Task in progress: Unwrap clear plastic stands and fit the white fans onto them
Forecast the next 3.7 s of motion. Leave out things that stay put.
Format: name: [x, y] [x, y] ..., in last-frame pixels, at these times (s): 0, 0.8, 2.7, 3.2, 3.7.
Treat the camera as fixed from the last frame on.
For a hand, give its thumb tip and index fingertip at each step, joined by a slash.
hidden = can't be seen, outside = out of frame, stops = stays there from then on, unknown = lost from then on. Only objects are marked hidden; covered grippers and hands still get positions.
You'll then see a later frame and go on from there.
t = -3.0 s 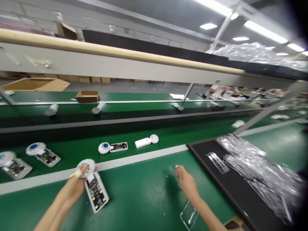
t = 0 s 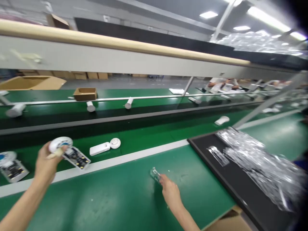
white handheld fan with blue center: [69, 152] [122, 163] [136, 140] stops
clear plastic stand: [156, 175] [129, 174] hidden hidden hidden
clear plastic stand: [218, 155] [218, 155] [218, 155] [218, 155] [225, 154]
left hand: [71, 146]/[65, 142] [123, 158]/[118, 152] unknown
right hand: [163, 181]/[156, 177] [131, 182]/[131, 162] [195, 157]/[190, 155] [216, 156]/[220, 152] [227, 155]/[228, 150]

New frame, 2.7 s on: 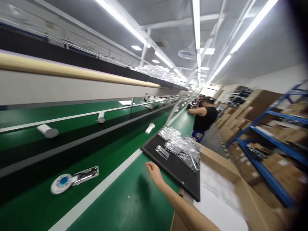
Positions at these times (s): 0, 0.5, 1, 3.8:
clear plastic stand: [162, 152] [162, 152] [166, 149] [168, 148]
right hand: [148, 164]/[144, 164] [161, 153]/[163, 148] [167, 149]/[166, 144] [168, 153]/[168, 145]

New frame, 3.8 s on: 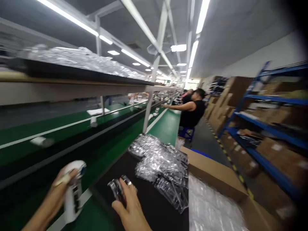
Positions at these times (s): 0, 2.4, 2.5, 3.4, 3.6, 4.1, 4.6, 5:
bunch of clear plastic bags of stands: hidden hidden hidden hidden hidden hidden [221, 214] [228, 224]
right hand: [117, 202]/[120, 182] outside outside outside/[221, 229] outside/[215, 212] [228, 230]/outside outside outside

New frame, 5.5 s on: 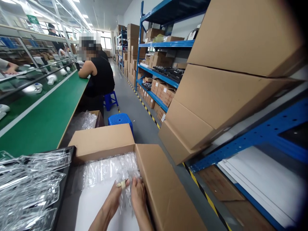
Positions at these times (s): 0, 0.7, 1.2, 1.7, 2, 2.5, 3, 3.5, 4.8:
bunch of clear plastic bags of stands: [127, 191] outside hidden hidden hidden hidden hidden hidden hidden

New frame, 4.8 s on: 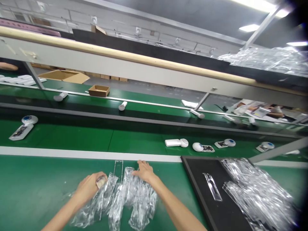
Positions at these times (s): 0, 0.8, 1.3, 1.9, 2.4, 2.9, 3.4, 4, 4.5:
bunch of clear plastic bags of stands: [118, 199] [124, 197] [121, 198] [118, 205] [119, 199] [123, 205] [115, 209] [126, 205] [131, 208]
left hand: [104, 178]/[107, 176] [109, 174]/[111, 176] [104, 176]/[109, 176] [106, 174]/[106, 177] [109, 167]/[105, 169] [128, 182]/[126, 167] [107, 186]/[109, 185] [115, 186]/[114, 189] [113, 189]/[113, 186]
right hand: [134, 172]/[136, 162] [127, 170]/[129, 170] [141, 175]/[137, 177] [143, 179]/[140, 185] [141, 172]/[142, 178] [116, 168]/[117, 170] [147, 180]/[145, 176] [177, 171]/[177, 175] [165, 187]/[162, 183]

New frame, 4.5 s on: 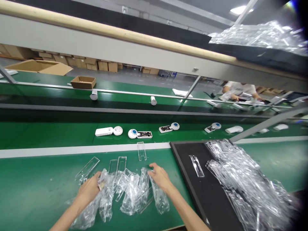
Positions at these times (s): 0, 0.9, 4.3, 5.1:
bunch of clear plastic bags of stands: [120, 194] [94, 209] outside hidden
left hand: [102, 180]/[103, 177] [98, 185]/[96, 184] unknown
right hand: [153, 171]/[151, 168] [170, 161]/[169, 166] [67, 192]/[77, 191] [37, 196]/[41, 189]

